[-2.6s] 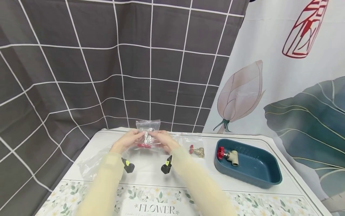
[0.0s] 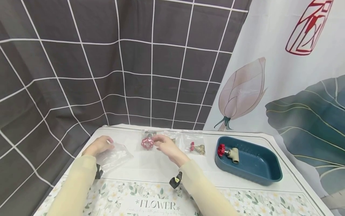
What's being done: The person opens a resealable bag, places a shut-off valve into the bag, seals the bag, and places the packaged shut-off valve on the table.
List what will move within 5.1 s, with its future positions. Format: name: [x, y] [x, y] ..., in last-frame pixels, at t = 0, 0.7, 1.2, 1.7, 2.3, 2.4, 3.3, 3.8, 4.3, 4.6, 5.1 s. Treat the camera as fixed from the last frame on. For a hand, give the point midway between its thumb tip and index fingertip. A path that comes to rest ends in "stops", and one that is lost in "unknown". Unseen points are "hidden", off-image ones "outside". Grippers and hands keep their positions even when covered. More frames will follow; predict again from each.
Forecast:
clear resealable bag with red zip strip: [112, 159] [135, 156] [155, 155] [167, 157] [170, 157] [170, 158] [174, 159] [178, 162] [175, 160] stops
left hand: [114, 145] [134, 138] [156, 137] [170, 136] [173, 138] [171, 136] [173, 151] [177, 160] [174, 150] [173, 143] [178, 149]
right hand: [154, 142] [163, 145] [173, 143] [183, 144] [186, 148] [185, 148] [186, 146] [193, 149] stops

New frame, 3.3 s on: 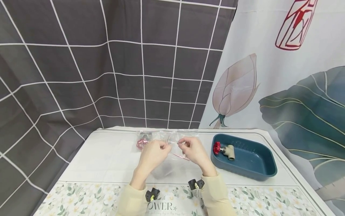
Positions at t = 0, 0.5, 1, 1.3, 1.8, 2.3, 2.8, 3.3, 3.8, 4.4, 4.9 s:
beige shut-off valve with red handwheel: [225, 151] [225, 151] [225, 151] [225, 151] [225, 151] [225, 151] [225, 151] [225, 151] [225, 150] [226, 142] [226, 125]
left hand: [167, 152] [171, 160] [169, 150] [168, 143] [173, 149] stops
right hand: [181, 146] [189, 148] [186, 151] [186, 151] [186, 149] [203, 142] [233, 139] [234, 148] [232, 147] [235, 137] [236, 118]

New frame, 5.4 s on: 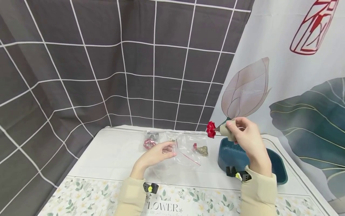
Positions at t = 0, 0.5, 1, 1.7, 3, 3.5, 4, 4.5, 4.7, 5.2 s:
clear resealable bag with red zip strip: [174, 162] [174, 162] [174, 162] [175, 163] [175, 161] [179, 157] [180, 157] [184, 158] [187, 161] [188, 162]
beige shut-off valve with red handwheel: [222, 130] [206, 139] [197, 147] [189, 149] [183, 156] [182, 159] [180, 162] [185, 163] [189, 166] [189, 167]
left hand: [178, 149] [178, 148] [179, 148] [182, 148] [187, 145] [184, 143] [181, 140] [180, 142] [182, 145] [179, 147]
right hand: [232, 122] [213, 132] [203, 138] [192, 142] [183, 143] [187, 140] [196, 156] [201, 153] [204, 154] [204, 156]

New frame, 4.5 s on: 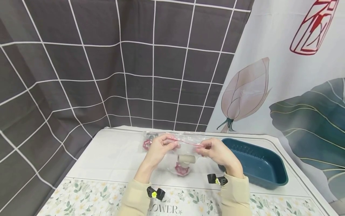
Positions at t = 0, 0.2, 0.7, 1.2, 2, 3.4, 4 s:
left hand: [179, 143] [181, 146] [178, 148] stops
right hand: [201, 154] [203, 155] [204, 157] [196, 150] [180, 151] stops

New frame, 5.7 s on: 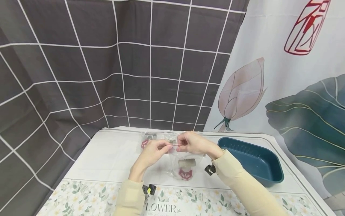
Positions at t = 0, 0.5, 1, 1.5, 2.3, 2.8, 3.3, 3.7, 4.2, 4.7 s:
right hand: [182, 151] [187, 150] [184, 152] [186, 152] [187, 152] stops

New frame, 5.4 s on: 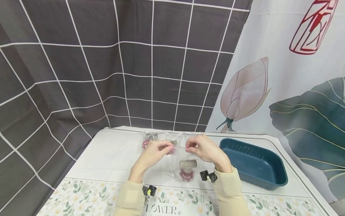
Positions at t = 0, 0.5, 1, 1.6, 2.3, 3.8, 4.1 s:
left hand: [176, 148] [176, 148] [175, 148] [174, 148] [174, 148] [178, 154] [180, 164]
right hand: [189, 151] [192, 152] [194, 153] [196, 153] [201, 153] [199, 158] [196, 165]

